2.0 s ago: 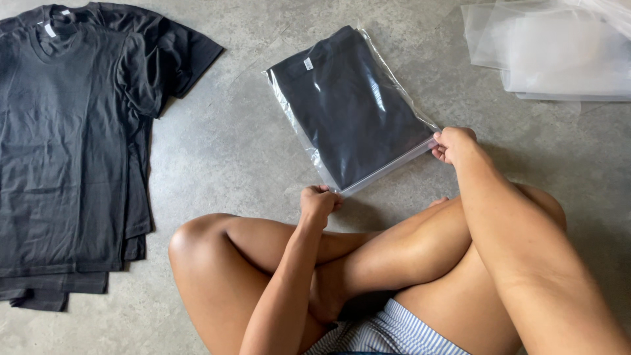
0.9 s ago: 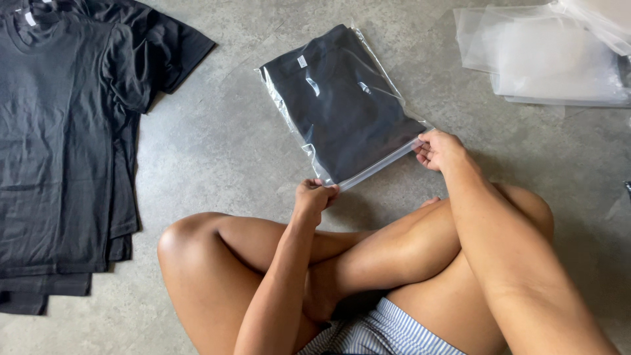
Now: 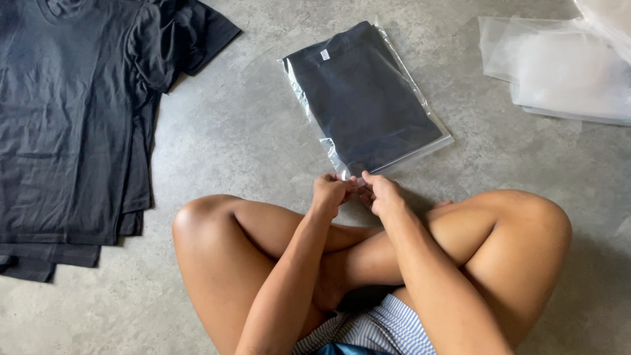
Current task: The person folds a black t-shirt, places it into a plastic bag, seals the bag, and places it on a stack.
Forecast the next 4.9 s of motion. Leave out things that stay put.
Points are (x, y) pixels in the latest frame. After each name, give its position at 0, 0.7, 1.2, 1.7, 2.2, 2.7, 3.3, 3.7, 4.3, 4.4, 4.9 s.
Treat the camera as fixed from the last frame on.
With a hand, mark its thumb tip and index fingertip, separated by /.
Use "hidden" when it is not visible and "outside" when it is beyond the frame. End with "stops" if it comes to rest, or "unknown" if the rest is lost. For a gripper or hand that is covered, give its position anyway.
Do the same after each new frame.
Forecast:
clear plastic bag with folded black t-shirt: (363, 101) (362, 102) (363, 102) (359, 103) (352, 104) (350, 111) (354, 103) (351, 125) (348, 146) (353, 143) (358, 144)
left hand: (357, 181)/(345, 183) (354, 183)/(343, 182) (353, 185)/(341, 183) (342, 187)/(330, 184) (322, 185)/(313, 181) (330, 193)/(314, 186) (365, 203)/(360, 167) (328, 150)/(320, 133) (321, 156)/(302, 139) (321, 143)/(307, 117) (310, 136)/(300, 112)
right hand: (358, 174)/(360, 182) (362, 178)/(366, 183) (374, 174)/(379, 178) (393, 163)/(399, 170) (418, 152)/(424, 163) (426, 155)/(418, 158) (377, 154)/(411, 135) (387, 160)/(408, 143) (369, 139)/(371, 116) (339, 148)/(335, 123) (331, 125)/(337, 102)

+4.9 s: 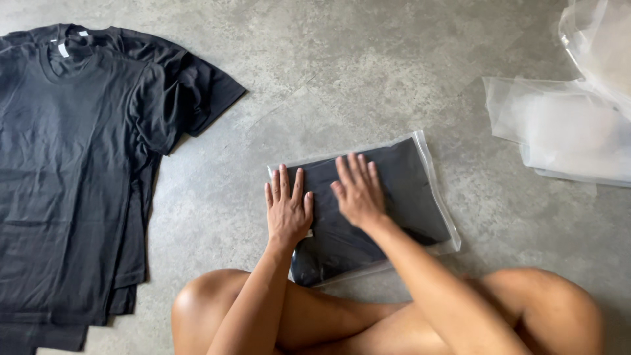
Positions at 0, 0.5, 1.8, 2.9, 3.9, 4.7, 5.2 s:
clear plastic bag with folded black t-shirt: (363, 209) (358, 210) (336, 187) (337, 185) (351, 185) outside outside
left hand: (312, 200)/(301, 175) (312, 201)/(301, 176) (387, 279)/(390, 267) (392, 275)/(397, 261) (265, 209)/(263, 215) outside (610, 232)/(591, 207)
right hand: (334, 189)/(339, 164) (391, 163)/(401, 143) (405, 228)/(415, 234) (398, 215)/(402, 215) (415, 204)/(415, 199) outside outside

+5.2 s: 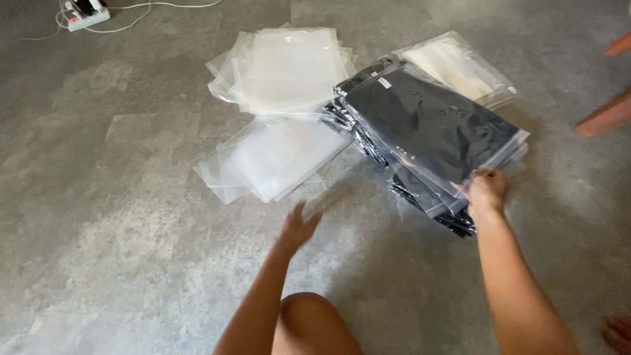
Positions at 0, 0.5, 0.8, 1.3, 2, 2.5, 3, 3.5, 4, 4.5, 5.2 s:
clear plastic bag with folded black t-shirt: (432, 126) (425, 133) (327, 180) (327, 180) (327, 180) (327, 180) (327, 180) hidden hidden hidden hidden
empty clear plastic bag: hidden hidden hidden (256, 162) (160, 218) outside outside outside outside outside (135, 344)
left hand: (318, 213)/(305, 200) (237, 350)/(222, 325) (237, 352)/(211, 334) (228, 347)/(194, 340) (228, 347)/(197, 339) outside outside outside outside outside outside
right hand: (474, 177)/(476, 170) (476, 188)/(500, 184) (295, 251)/(295, 236) (229, 217)/(223, 194) (160, 247)/(160, 247) outside outside (201, 316)/(206, 306) outside/(209, 350) outside/(195, 332) outside

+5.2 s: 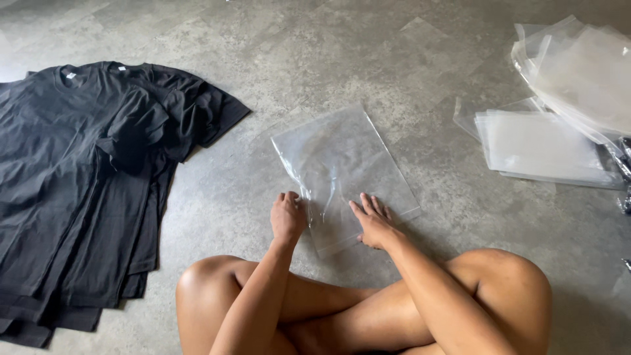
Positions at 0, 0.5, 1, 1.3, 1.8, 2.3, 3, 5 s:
empty clear plastic bag: (345, 177) (331, 186) (335, 181) (339, 181) (345, 188) (344, 187) (352, 188) (509, 222)
black t-shirt: (54, 177) (54, 177) (54, 177) (54, 177) (54, 177) (54, 177) (54, 177) (181, 193)
left hand: (301, 206)/(300, 202) (284, 194)/(283, 198) (294, 199)/(274, 187) (316, 214)/(307, 200) (315, 218)/(302, 203) (316, 227)/(299, 199) (318, 235)/(313, 196) (328, 247)/(328, 247)
right hand: (360, 245)/(353, 208) (340, 246)/(343, 212) (338, 257)/(347, 208) (342, 263)/(328, 218) (347, 246)/(335, 236) (350, 254)/(336, 248) (356, 235)/(355, 223) (282, 245)/(275, 219)

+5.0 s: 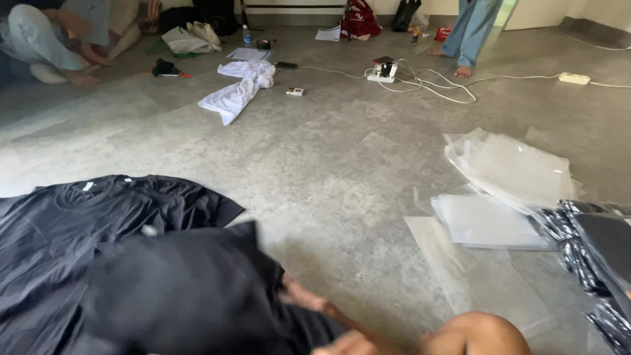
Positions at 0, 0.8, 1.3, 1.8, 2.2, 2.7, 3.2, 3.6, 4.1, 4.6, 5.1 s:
black t-shirt: (192, 291) (407, 316) (311, 268) (313, 274) (314, 274) (312, 272) (323, 263) (316, 184) (323, 231) (328, 251) (323, 255)
right hand: (294, 330)/(284, 305) (510, 297)/(503, 267) (426, 164)/(443, 131) (378, 291)/(394, 271) (392, 303)/(413, 302) (383, 280)/(376, 279) (470, 251)/(457, 238) (459, 135)/(465, 134) (422, 268)/(427, 271) (419, 286)/(431, 287) (419, 281)/(423, 274)

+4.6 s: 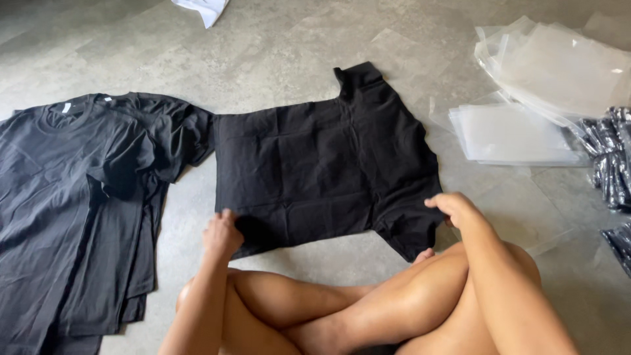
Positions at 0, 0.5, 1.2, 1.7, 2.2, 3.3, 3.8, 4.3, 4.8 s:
black t-shirt: (325, 173) (320, 177) (318, 176) (321, 168) (320, 190) (320, 173) (322, 182) (323, 186) (321, 188)
left hand: (234, 240)/(230, 227) (233, 251)/(213, 242) (229, 249)/(226, 248) (212, 231)/(218, 220) (215, 245)/(216, 252) (209, 245)/(214, 247) (215, 243)/(205, 250) (228, 223)/(217, 224) (351, 175)/(340, 170)
right hand: (423, 206)/(436, 206) (423, 202)/(429, 194) (402, 240)/(417, 226) (434, 198)/(421, 181) (441, 216)/(436, 212) (434, 191)/(441, 189) (430, 205)/(441, 202) (421, 184)/(428, 180) (383, 162)/(392, 152)

